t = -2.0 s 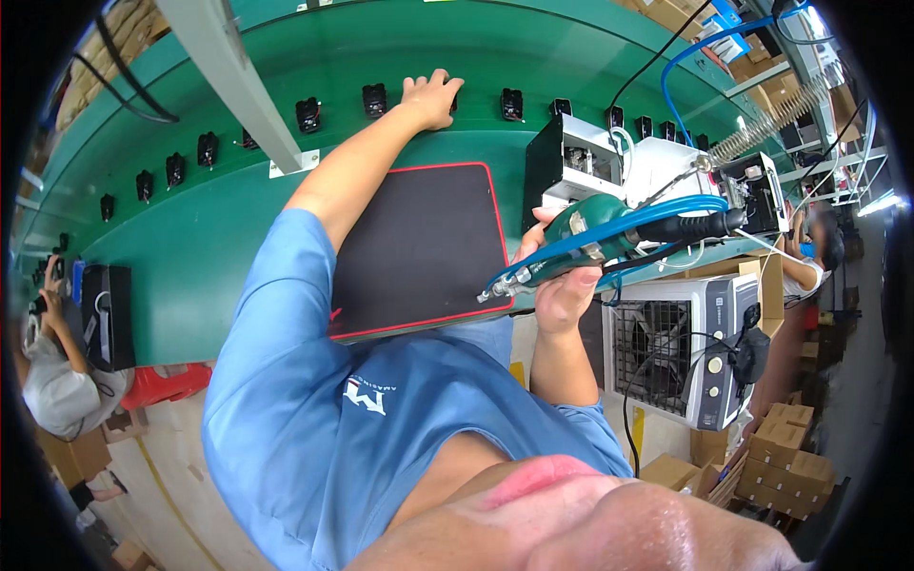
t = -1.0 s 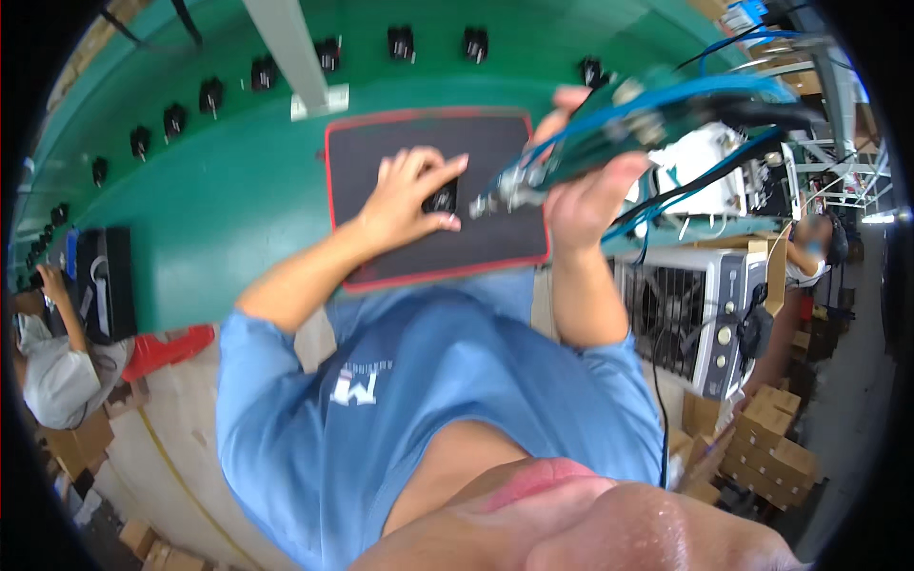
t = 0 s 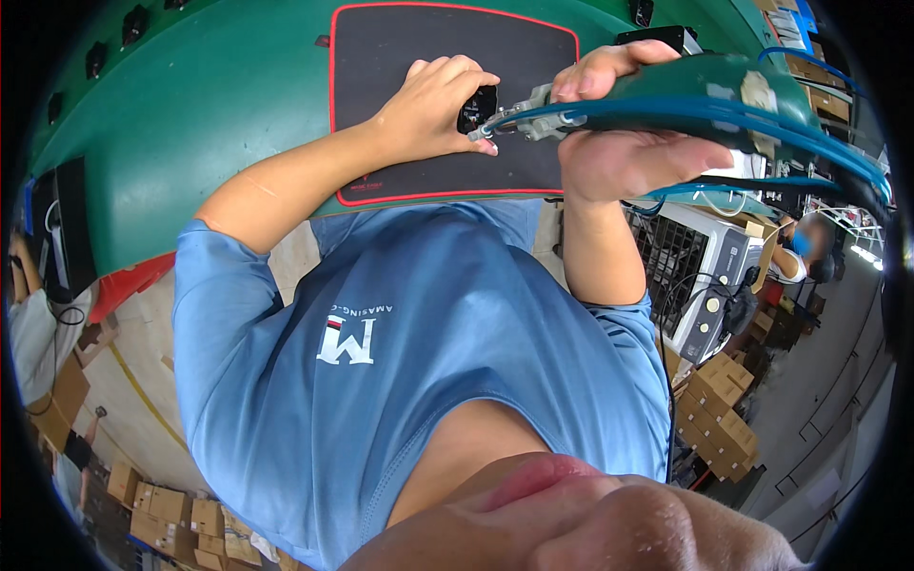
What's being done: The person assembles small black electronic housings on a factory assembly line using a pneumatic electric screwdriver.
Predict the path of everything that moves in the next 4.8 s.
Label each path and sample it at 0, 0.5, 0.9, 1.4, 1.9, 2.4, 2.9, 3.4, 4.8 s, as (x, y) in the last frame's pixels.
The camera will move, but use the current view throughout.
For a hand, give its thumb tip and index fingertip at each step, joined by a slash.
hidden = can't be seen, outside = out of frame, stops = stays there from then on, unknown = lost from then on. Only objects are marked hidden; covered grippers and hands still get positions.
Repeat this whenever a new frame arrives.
green pneumatic screwdriver: (685, 103) (690, 70) (681, 76) (681, 74) (675, 57) (732, 156) (674, 146) (668, 96) (708, 119)
small black housing: (477, 110) (475, 116) (477, 118) (473, 116) (470, 115) (582, 71) outside (719, 30) hidden
small black housing: (676, 23) (676, 23) (676, 23) (676, 23) (676, 23) (676, 23) (676, 23) hidden (486, 125)
right hand: (734, 196)/(641, 42) (786, 163)/outside (759, 168)/outside (756, 168)/outside (734, 153)/outside (743, 226)/(677, 90) (681, 199)/(635, 106) (670, 148)/(642, 75) (774, 172)/(718, 70)

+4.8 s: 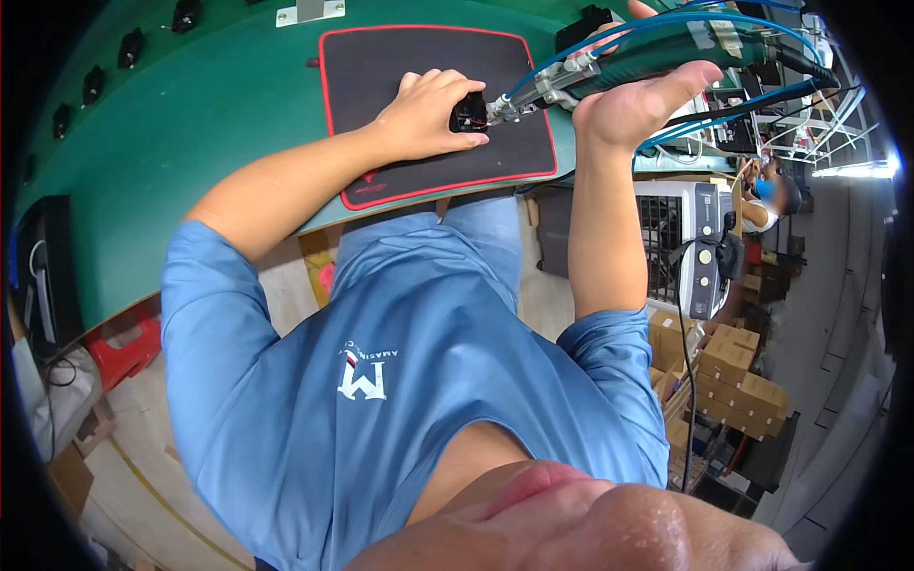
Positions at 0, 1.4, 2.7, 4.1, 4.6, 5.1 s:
green pneumatic screwdriver: (650, 51) (642, 40) (647, 70) (627, 43) (620, 39) (666, 34)
small black housing: (467, 113) (463, 115) (471, 107) (474, 111) (477, 107) (486, 99)
left hand: (476, 140)/(482, 86) (459, 124)/(458, 115) (464, 148)/(473, 87) (468, 162)/(469, 95) (469, 155)/(471, 93) (463, 155)/(462, 81)
right hand: (713, 71)/(644, 12) (692, 60)/(649, 4) (715, 117)/(626, 11) (717, 79)/outside (713, 83)/outside (780, 61)/outside

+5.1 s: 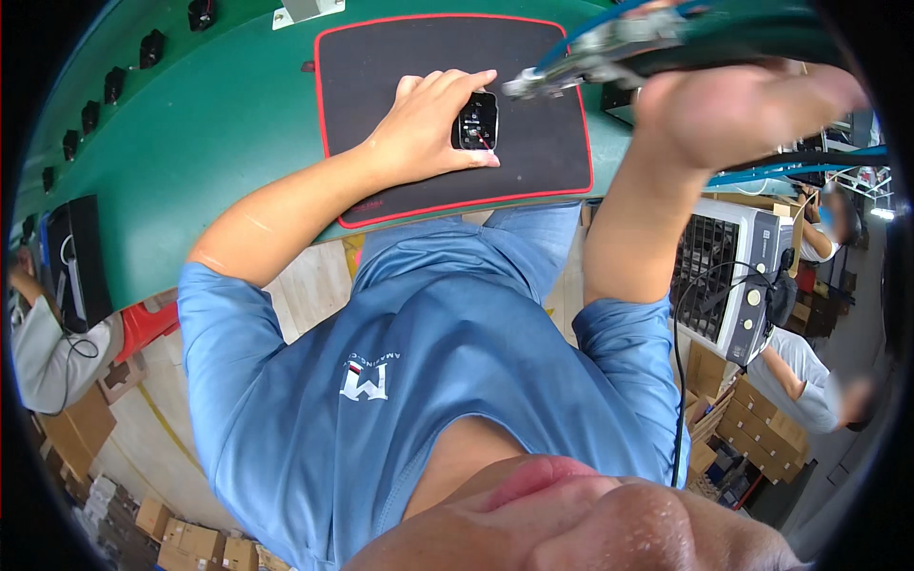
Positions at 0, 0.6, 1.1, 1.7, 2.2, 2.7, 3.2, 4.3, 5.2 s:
green pneumatic screwdriver: (721, 37) hidden hidden hidden outside (711, 46) (742, 58) (701, 50) (665, 19)
small black housing: (477, 121) outside outside outside outside hidden hidden hidden hidden
small black housing: hidden hidden hidden outside (461, 125) (484, 118) stops
left hand: (488, 164)/(488, 80) (458, 26)/outside outside outside (472, 161)/(476, 87) (493, 153)/(502, 84) stops

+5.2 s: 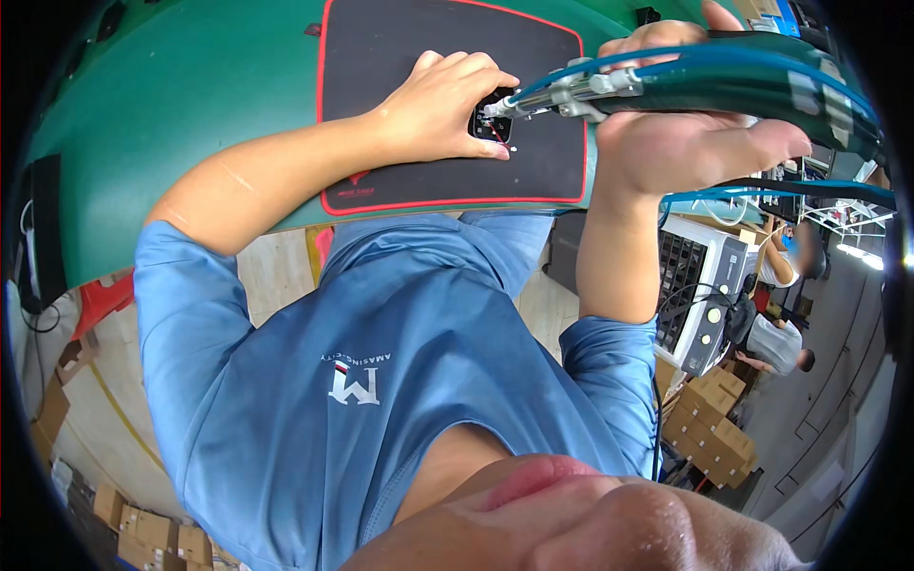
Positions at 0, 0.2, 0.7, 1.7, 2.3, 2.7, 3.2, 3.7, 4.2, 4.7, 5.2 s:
green pneumatic screwdriver: (728, 80) (732, 84) (717, 68) hidden hidden hidden hidden hidden (770, 135) (742, 117) (733, 123)
small black housing: (491, 117) (499, 116) (496, 116) (649, 88) outside hidden hidden hidden hidden hidden hidden
small black housing: hidden hidden hidden hidden hidden hidden outside (439, 106) (493, 120) stops
left hand: (498, 156)/(511, 85) (503, 158)/(513, 86) (495, 156)/(509, 86) (455, 115)/(453, 40) outside (592, 4)/outside outside (439, 137)/(475, 58) (496, 158)/(513, 90) (497, 157)/(517, 89) (501, 153)/(514, 84)
right hand: (816, 176)/(723, 1) (822, 177)/(721, 1) (810, 149)/outside unknown

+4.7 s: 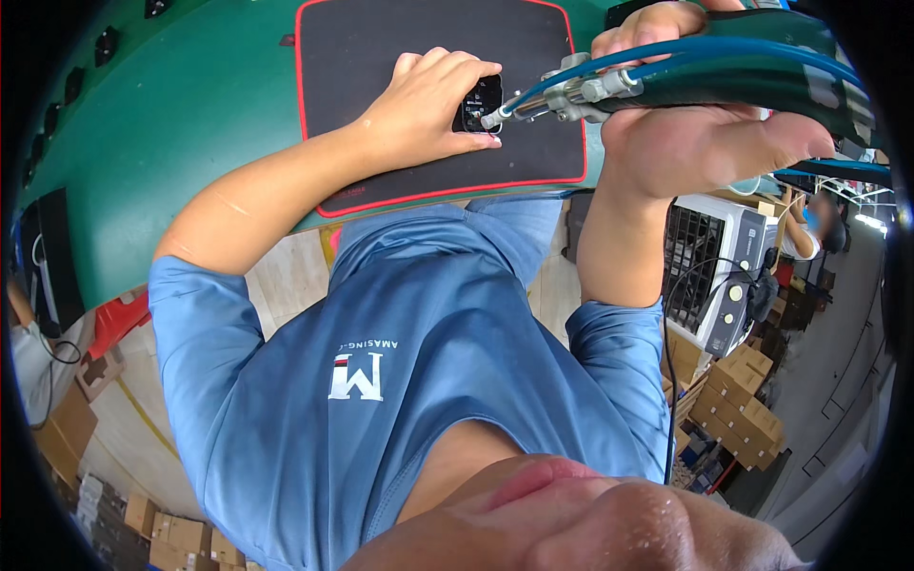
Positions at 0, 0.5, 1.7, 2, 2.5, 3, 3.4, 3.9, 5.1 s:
green pneumatic screwdriver: (728, 69) (720, 77) (696, 46) (733, 26) hidden hidden hidden hidden (733, 45)
small black housing: (480, 106) (478, 100) (481, 110) (477, 105) (454, 84) outside outside hidden hidden
left hand: (488, 143)/(499, 72) (492, 139)/(496, 67) (490, 144)/(503, 74) (486, 140)/(489, 73) (460, 120)/(474, 46) outside outside outside (477, 135)/(482, 61)
right hand: (820, 164)/outside (796, 169)/(687, 0) (818, 152)/outside unknown

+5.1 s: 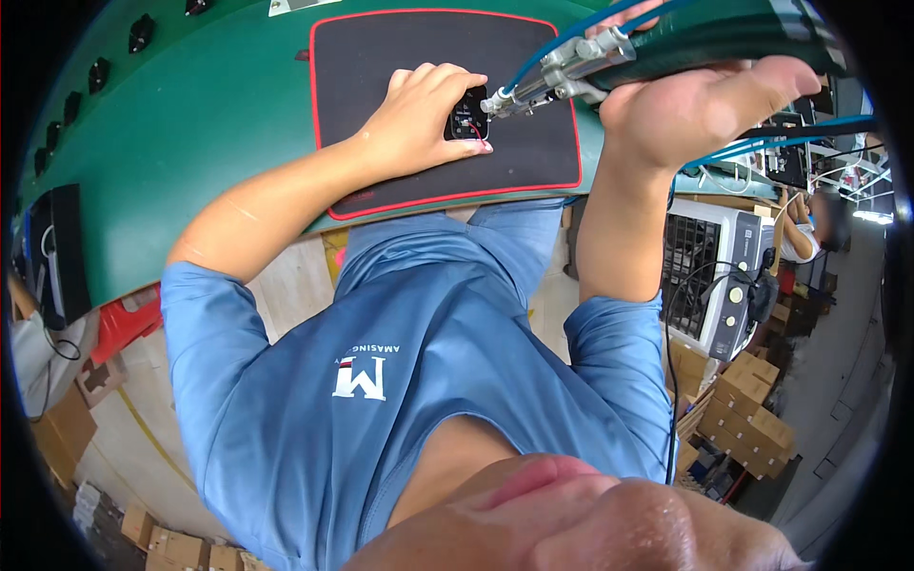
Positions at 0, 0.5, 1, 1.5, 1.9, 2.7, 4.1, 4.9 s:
green pneumatic screwdriver: (707, 40) (680, 43) (681, 44) (680, 43) (679, 43) (684, 49) (680, 23) (650, 22)
right hand: (827, 109)/outside (789, 114)/outside (792, 117)/outside (787, 117)/outside (793, 117)/outside (834, 104)/outside unknown

